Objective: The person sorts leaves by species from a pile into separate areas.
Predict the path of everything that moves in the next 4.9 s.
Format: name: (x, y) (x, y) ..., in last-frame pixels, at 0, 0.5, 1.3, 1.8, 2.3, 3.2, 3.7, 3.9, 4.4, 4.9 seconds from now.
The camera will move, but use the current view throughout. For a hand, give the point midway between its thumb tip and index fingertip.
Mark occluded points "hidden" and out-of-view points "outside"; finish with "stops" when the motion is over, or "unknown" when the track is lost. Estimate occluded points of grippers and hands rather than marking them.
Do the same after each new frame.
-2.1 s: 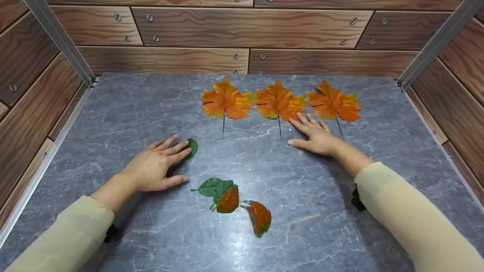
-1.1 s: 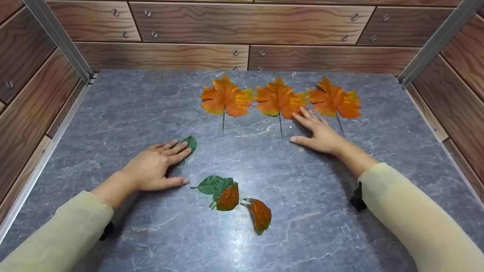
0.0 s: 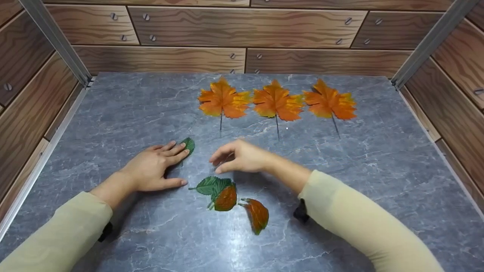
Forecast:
small green leaf: (208, 186) (207, 186) (213, 177) (222, 158) (227, 148) (218, 138) (212, 143) (210, 146) (208, 150) (205, 151)
right hand: (222, 170) (217, 182) (223, 174) (230, 156) (235, 152) (230, 136) (223, 145) (222, 147) (219, 152) (217, 151)

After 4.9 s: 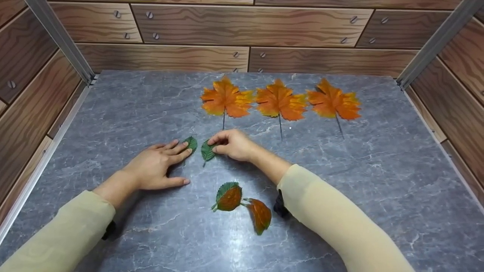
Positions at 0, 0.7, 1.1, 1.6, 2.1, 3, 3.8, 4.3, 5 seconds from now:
small green leaf: (226, 188) (226, 188) (226, 188) (223, 191) (226, 195) (226, 192) (227, 173) (246, 155) (235, 147)
right hand: (219, 151) (224, 145) (231, 166) (233, 185) (235, 192) (242, 191) (239, 173) (252, 152) (244, 145)

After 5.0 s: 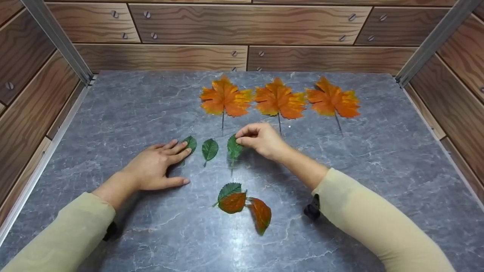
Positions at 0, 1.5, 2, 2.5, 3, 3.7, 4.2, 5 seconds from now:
small green leaf: (229, 190) (229, 190) (229, 190) (230, 190) (231, 175) (251, 144) (254, 146) (254, 148)
right hand: (243, 144) (244, 151) (238, 185) (241, 191) (243, 178) (261, 140) (262, 145) (261, 148)

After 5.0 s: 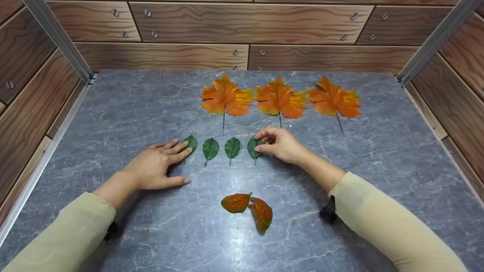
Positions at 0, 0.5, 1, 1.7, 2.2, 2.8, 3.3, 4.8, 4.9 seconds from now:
small orange-brown leaf: (236, 202) (236, 202) (236, 202) (236, 202) (234, 203) (246, 168) (294, 140) (332, 153) (330, 156)
right hand: (262, 148) (261, 150) (265, 146) (245, 191) (242, 204) (254, 171) (300, 144) (336, 154) (335, 157)

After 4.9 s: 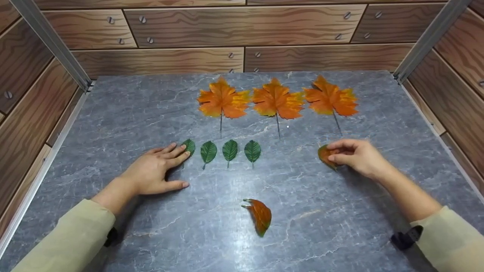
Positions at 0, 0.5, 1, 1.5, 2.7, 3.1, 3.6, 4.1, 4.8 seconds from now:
right hand: (332, 156) (332, 163) (339, 160) (341, 165) unknown

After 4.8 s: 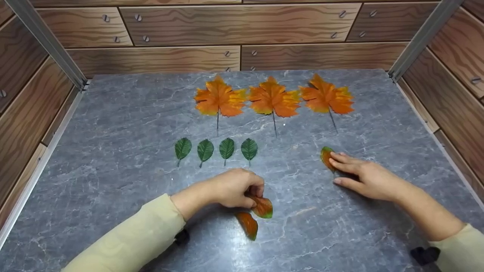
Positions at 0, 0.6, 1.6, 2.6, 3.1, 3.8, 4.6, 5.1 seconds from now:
small orange-brown leaf: (262, 207) (273, 176) (310, 162) stops
small orange-brown leaf: (248, 225) (248, 225) (248, 225) (248, 225) (251, 226) (249, 226) (262, 187) (287, 165)
left hand: (263, 203) (280, 186) (313, 167) (268, 203) (257, 213) (253, 218) (272, 190) (294, 165)

